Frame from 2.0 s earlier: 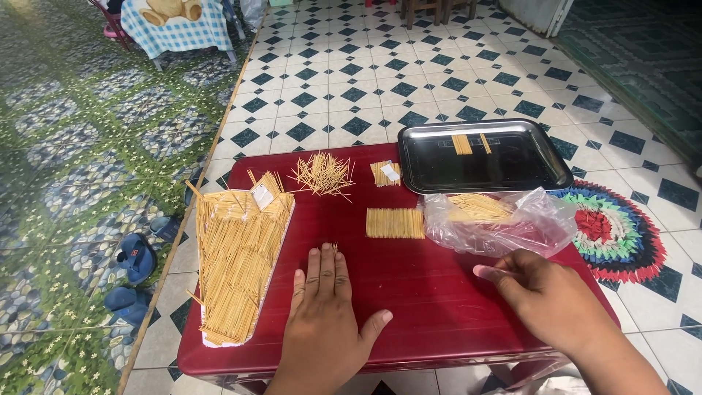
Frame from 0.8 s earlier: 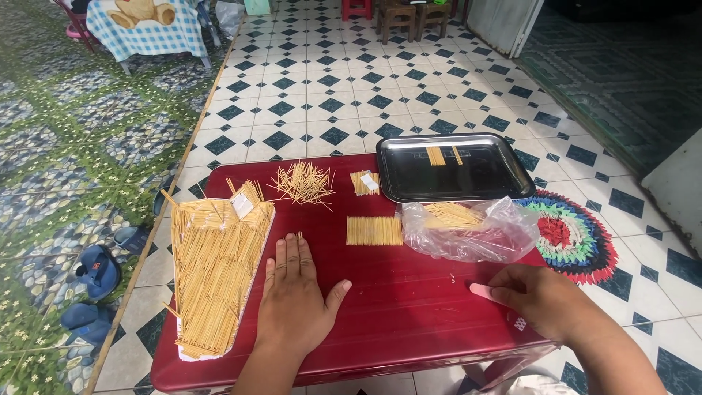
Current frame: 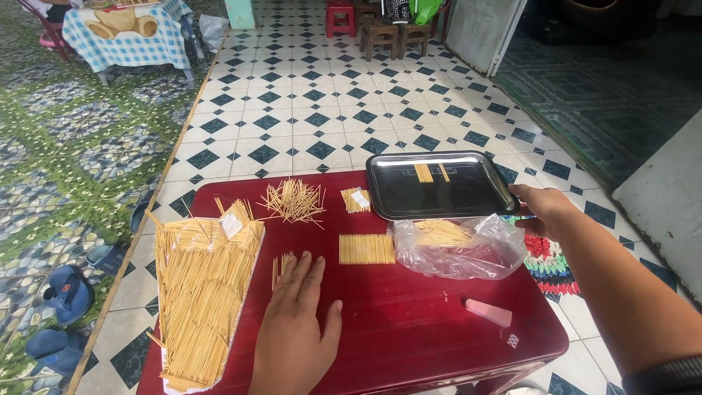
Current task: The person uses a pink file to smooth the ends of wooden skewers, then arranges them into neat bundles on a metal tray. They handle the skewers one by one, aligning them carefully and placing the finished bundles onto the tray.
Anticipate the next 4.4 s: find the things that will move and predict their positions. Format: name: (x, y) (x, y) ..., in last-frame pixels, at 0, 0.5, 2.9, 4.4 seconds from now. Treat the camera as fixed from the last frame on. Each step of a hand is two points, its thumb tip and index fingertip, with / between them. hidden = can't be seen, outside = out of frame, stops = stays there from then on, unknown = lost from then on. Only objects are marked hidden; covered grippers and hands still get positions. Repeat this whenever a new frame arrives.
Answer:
metal tray: (441, 184) (459, 166) (387, 365) (405, 326)
left hand: (338, 302)/(320, 260) (332, 298)/(317, 256) outside (268, 355)/(265, 359)
right hand: (511, 186)/(513, 204) (538, 175)/(524, 180) unknown

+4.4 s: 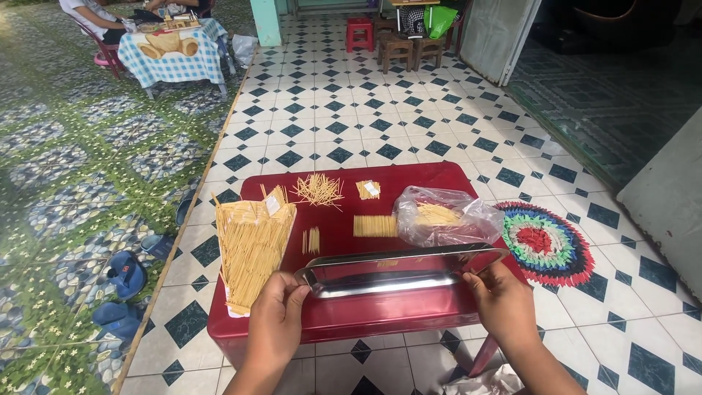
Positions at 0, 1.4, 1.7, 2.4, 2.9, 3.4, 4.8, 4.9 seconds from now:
metal tray: (401, 271) (363, 262) (366, 265) (383, 293) stops
left hand: (302, 286)/(300, 289) (288, 247)/(291, 247) (291, 246)/(298, 253) (312, 255)/(311, 255) (337, 278)/(314, 250) (353, 321)/(343, 263) (305, 235)/(302, 226) (299, 230)/(299, 223)
right hand: (468, 274)/(473, 270) (380, 357)/(369, 340) (392, 318)/(381, 311) (454, 258)/(458, 260) (464, 269)/(470, 263) (457, 254)/(472, 272) (460, 243)/(462, 244) (460, 242)/(462, 246)

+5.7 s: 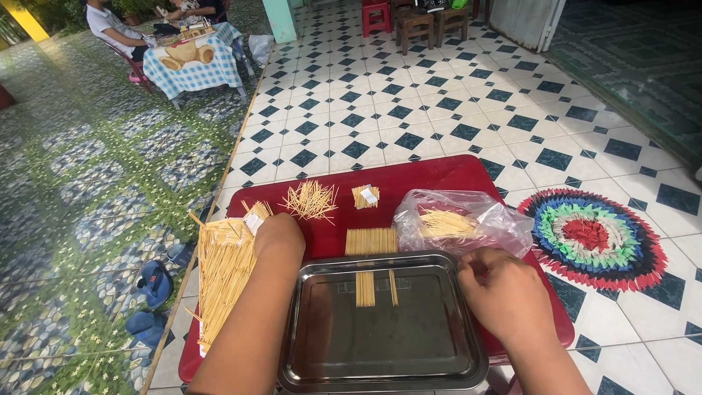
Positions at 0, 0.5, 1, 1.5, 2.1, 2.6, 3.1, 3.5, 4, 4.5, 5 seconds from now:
wide rectangular panel of aligned skewers: (371, 241) (371, 241) (371, 241) (371, 241) (371, 241) (371, 241) (371, 240) (370, 241) (369, 241) (384, 289) (377, 350)
left hand: (287, 247)/(288, 236) (299, 242)/(300, 234) (308, 248)/(313, 243) (304, 244)/(310, 242) (302, 244)/(308, 242) (345, 249)/(347, 232) (358, 259)/(366, 220) (355, 259)/(361, 227) (356, 259)/(361, 228) (372, 290)/(358, 291) (369, 352)/(367, 330)

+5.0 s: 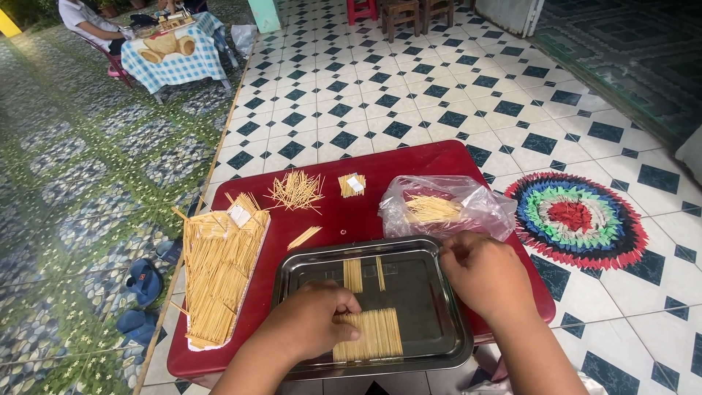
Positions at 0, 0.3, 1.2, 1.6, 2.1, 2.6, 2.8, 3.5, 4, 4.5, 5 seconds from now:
small bunch of loose skewers: (304, 237) (304, 237) (309, 233) (310, 231) (299, 231) (287, 232) stops
single wooden skewer: hidden hidden hidden hidden (310, 223) (320, 263) (332, 274) (353, 277) (348, 280) (365, 278) (364, 281)
single wooden skewer: hidden hidden hidden hidden (309, 223) (320, 265) (331, 275) (337, 280) (341, 283) (332, 283) (317, 297)
left hand: (358, 337)/(356, 316) (356, 333)/(361, 319) (300, 242)/(291, 233) (293, 233)/(293, 236) (310, 226)/(315, 229) (323, 267)/(326, 275) (336, 278)/(333, 283) (352, 298)/(362, 269) (344, 292)/(359, 271) (335, 289)/(348, 281) (320, 275)/(320, 298)
right hand: (448, 253)/(447, 254) (447, 253)/(446, 255) (447, 254)/(445, 255) (446, 253)/(446, 254) (438, 256)/(434, 248) (364, 251)/(355, 242) (361, 272)/(351, 263) (354, 284)/(355, 291) (355, 280)/(350, 287) (377, 260)/(376, 272) (373, 263)/(373, 275)

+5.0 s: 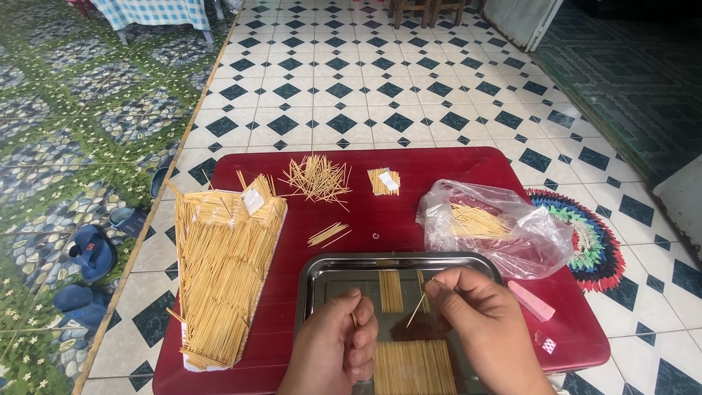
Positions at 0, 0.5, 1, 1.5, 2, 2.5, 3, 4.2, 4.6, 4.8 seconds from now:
single wooden skewer: (418, 307) (409, 313) (395, 305) (393, 309) (397, 306) (394, 316) (396, 316) (440, 287) (415, 284) (409, 287)
left hand: (357, 290)/(360, 320) (410, 325)/(410, 329) (386, 304)/(387, 320) (394, 310)/(394, 318) (398, 316)/(398, 323) (398, 320)/(399, 327) (401, 323)/(400, 334) (389, 271)/(390, 288) (386, 281)/(391, 284) (388, 284)/(392, 274)
right hand: (431, 286)/(430, 301) (414, 299)/(414, 311) (417, 318)/(401, 301) (414, 325)/(395, 298) (419, 325)/(401, 289) (397, 364)/(399, 275) (393, 357)/(395, 292) (449, 294)/(462, 308) (422, 290)/(434, 301) (415, 295)/(428, 302)

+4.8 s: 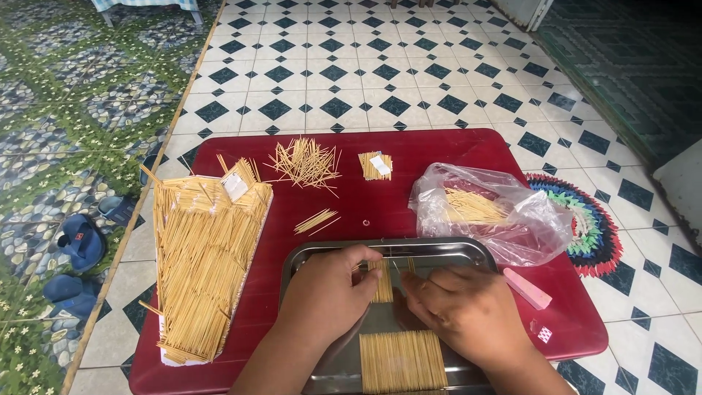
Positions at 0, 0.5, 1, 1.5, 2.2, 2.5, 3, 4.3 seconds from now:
left hand: (377, 272)/(381, 261) (381, 282)/(387, 259) (386, 284)/(394, 266) (386, 284)/(392, 267) (383, 283)/(393, 268) (384, 283)/(393, 261) (393, 299)/(388, 263) (392, 298)/(387, 273)
right hand: (405, 283)/(418, 290) (404, 297)/(404, 297) (402, 301)/(399, 297) (403, 304)/(399, 299) (412, 312)/(399, 311) (416, 313)/(396, 306) (417, 314)/(395, 302) (418, 313)/(399, 307)

